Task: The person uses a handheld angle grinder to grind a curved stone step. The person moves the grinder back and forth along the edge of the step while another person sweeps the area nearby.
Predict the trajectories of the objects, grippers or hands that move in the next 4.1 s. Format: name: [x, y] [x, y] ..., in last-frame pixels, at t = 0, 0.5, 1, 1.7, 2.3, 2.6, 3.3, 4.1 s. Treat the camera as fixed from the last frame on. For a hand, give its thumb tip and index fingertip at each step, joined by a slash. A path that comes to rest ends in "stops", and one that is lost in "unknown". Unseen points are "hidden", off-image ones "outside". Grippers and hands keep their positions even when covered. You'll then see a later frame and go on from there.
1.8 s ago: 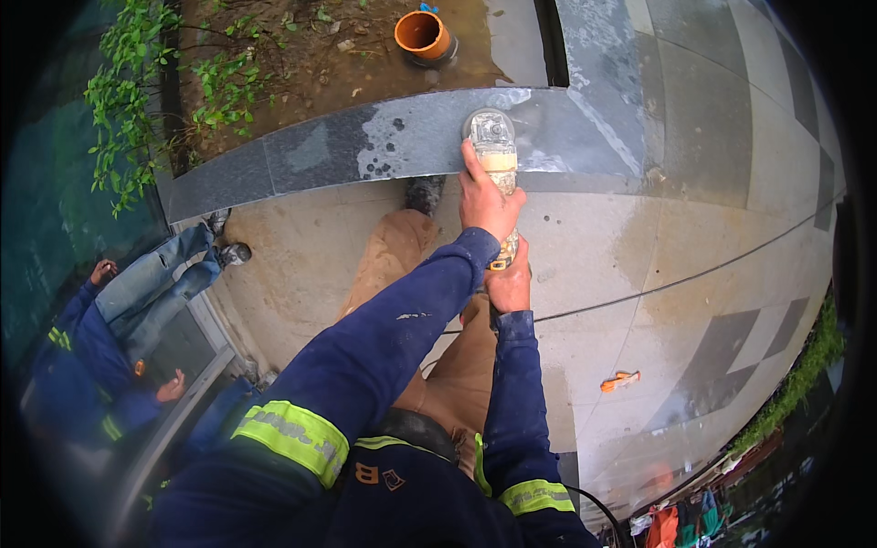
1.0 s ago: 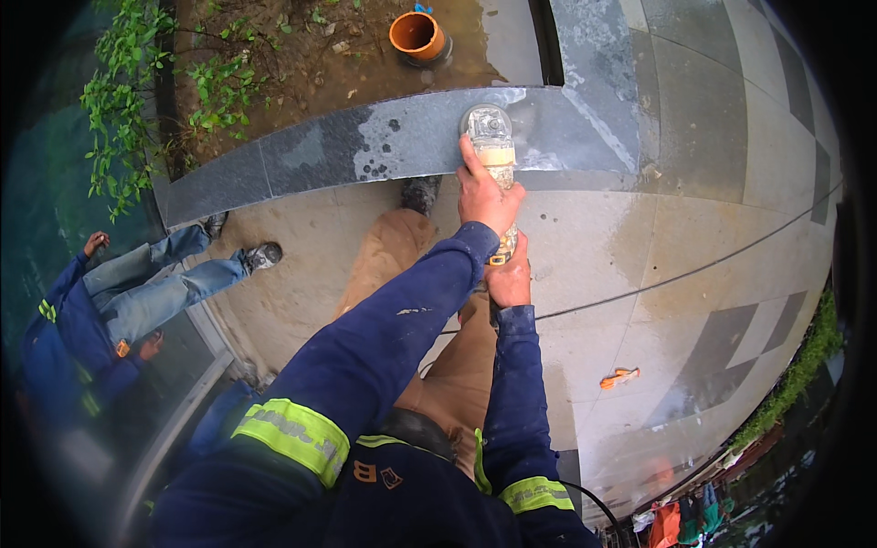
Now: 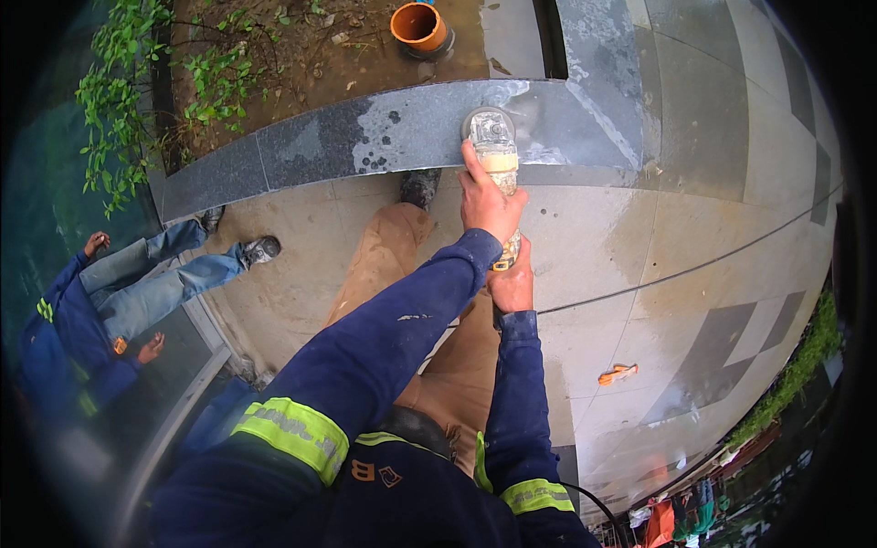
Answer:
dusty orange angle grinder: [499, 186] [507, 185] [503, 176] [494, 174] [490, 179] [505, 169] [495, 177] [521, 161]
left hand: [517, 192]/[462, 140] [522, 192]/[469, 139] [523, 186]/[466, 134] [513, 184]/[454, 133] [507, 186]/[451, 134] [521, 180]/[470, 125] [514, 183]/[455, 131] [536, 172]/[480, 115]
right hand: [485, 271]/[517, 234] [485, 271]/[521, 233] [486, 264]/[521, 228] [482, 264]/[515, 227] [475, 267]/[506, 228] [483, 258]/[518, 222] [479, 267]/[513, 229] [496, 249]/[528, 214]

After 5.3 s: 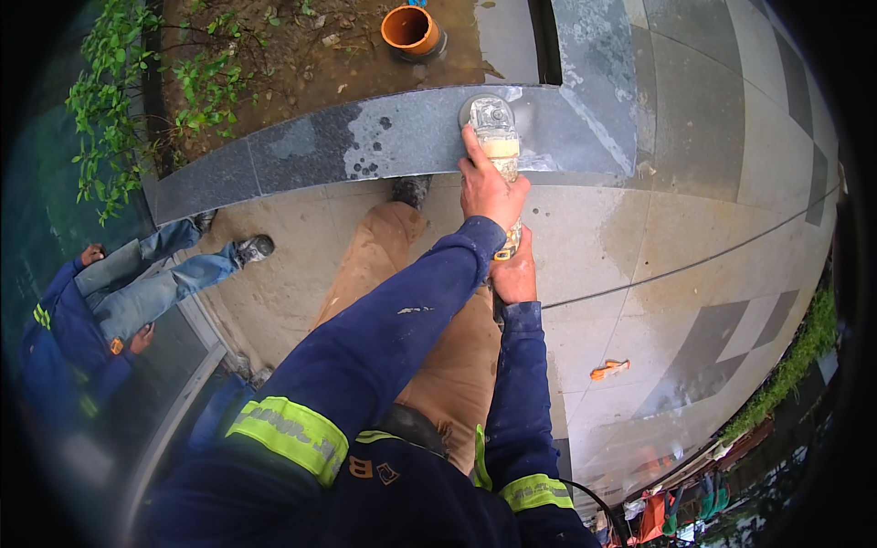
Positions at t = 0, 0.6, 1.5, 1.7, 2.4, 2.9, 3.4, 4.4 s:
dusty orange angle grinder: [500, 173] [510, 181] [498, 180] [517, 175] [504, 175] [497, 182] [492, 186] [489, 191]
left hand: [518, 180]/[463, 126] [526, 190]/[476, 134] [518, 187]/[462, 133] [533, 185]/[480, 126] [522, 187]/[470, 131] [517, 193]/[461, 140] [513, 198]/[455, 147] [508, 201]/[452, 151]
right hand: [486, 260]/[516, 223] [490, 265]/[520, 229] [485, 265]/[516, 230] [493, 258]/[524, 225] [486, 263]/[517, 227] [483, 271]/[513, 234] [478, 275]/[509, 238] [476, 276]/[508, 239]

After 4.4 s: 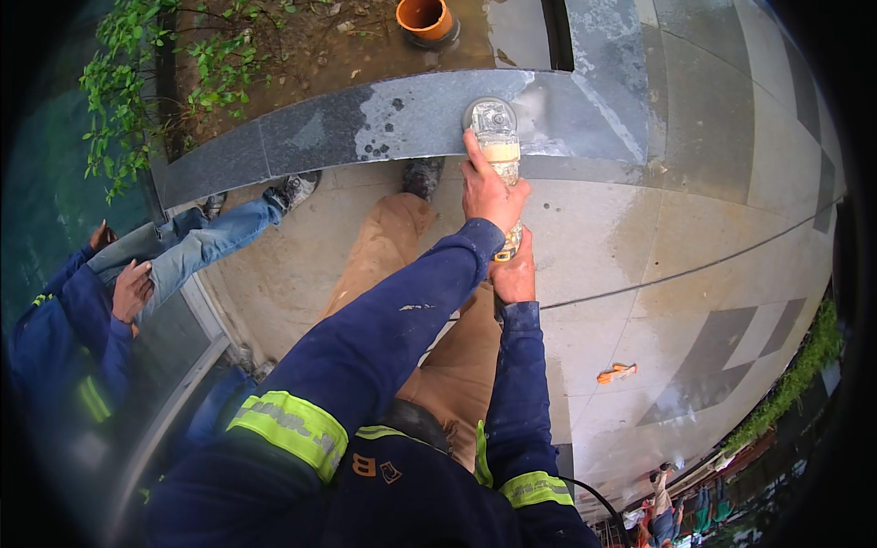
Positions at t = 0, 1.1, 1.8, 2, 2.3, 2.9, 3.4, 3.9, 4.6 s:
dusty orange angle grinder: [500, 175] [541, 197] [534, 194] [540, 195] [518, 177] [509, 164] [503, 164] [490, 172] [481, 165]
left hand: [519, 185]/[463, 133] [548, 223]/[508, 160] [541, 221]/[501, 155] [544, 223]/[506, 156] [532, 202]/[487, 139] [523, 185]/[476, 122] [517, 181]/[470, 121] unknown
right hand: [485, 263]/[518, 226] [498, 280]/[536, 255] [482, 277]/[529, 257] [483, 276]/[531, 256] [479, 265]/[523, 239] [474, 251]/[513, 221] [475, 255]/[512, 222] [464, 260]/[500, 226] [470, 254]/[501, 215]

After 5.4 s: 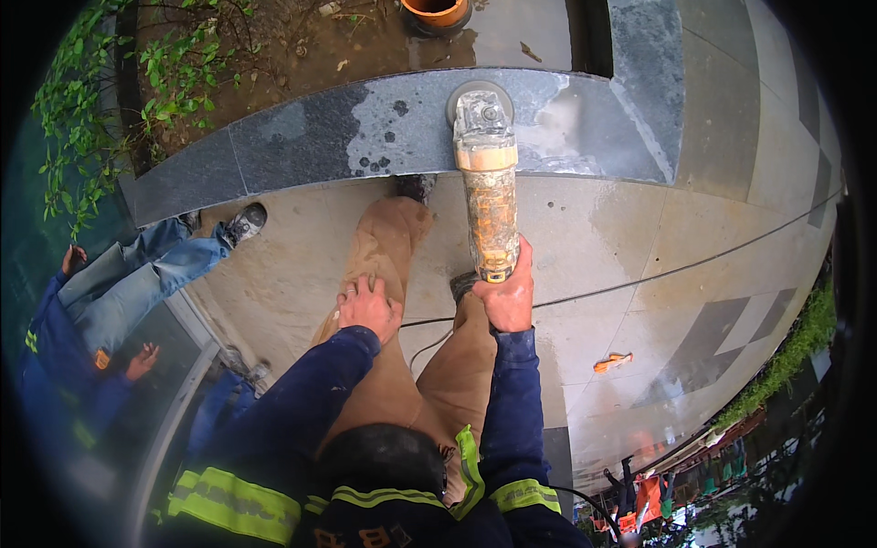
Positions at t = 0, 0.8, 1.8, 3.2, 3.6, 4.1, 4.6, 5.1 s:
dusty orange angle grinder: [488, 181] [518, 175] [508, 172] [501, 179] [493, 174] [508, 173] [505, 169] [501, 186]
left hand: [390, 304]/[378, 287] [394, 306]/[383, 291] [391, 304]/[381, 289] [391, 304]/[380, 288] [391, 304]/[380, 288] [392, 284]/[379, 264] [533, 180]/[462, 114] [527, 202]/[459, 137]

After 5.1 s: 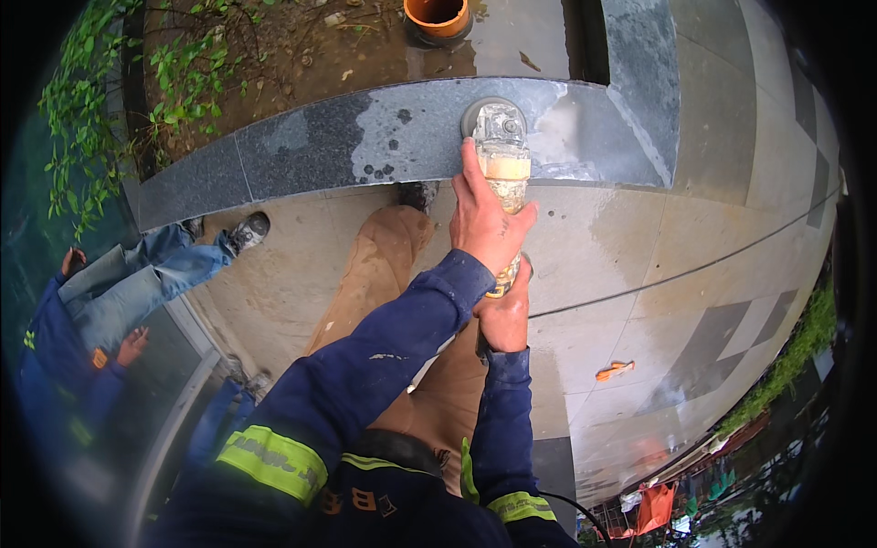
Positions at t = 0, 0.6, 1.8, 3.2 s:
dusty orange angle grinder: [503, 192] [513, 180] [517, 172] [525, 197]
left hand: [528, 208]/[461, 144] [531, 195]/[467, 128] [542, 190]/[476, 124] [545, 214]/[482, 148]

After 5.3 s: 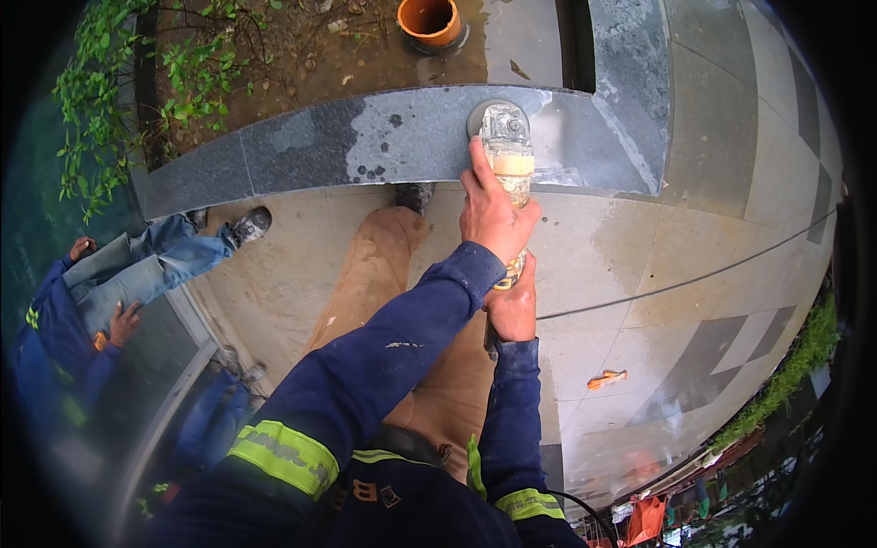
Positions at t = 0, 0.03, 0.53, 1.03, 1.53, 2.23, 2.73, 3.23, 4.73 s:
dusty orange angle grinder: [510, 189] [508, 192] [513, 195] [521, 187] [529, 190] [511, 198] [513, 206] [513, 217] [504, 216]
left hand: [532, 208]/[473, 144] [531, 209]/[471, 146] [533, 210]/[472, 148] [541, 203]/[483, 137] [546, 210]/[489, 145] [532, 217]/[471, 155] [535, 224]/[475, 165] [534, 235]/[474, 177] [510, 238]/[454, 179]
right hand: [481, 291]/[517, 250] [480, 293]/[515, 252] [482, 294]/[517, 252] [489, 286]/[525, 245] [493, 287]/[529, 249] [482, 298]/[517, 258] [484, 303]/[521, 262] [483, 312]/[520, 270] [487, 305]/[520, 263]

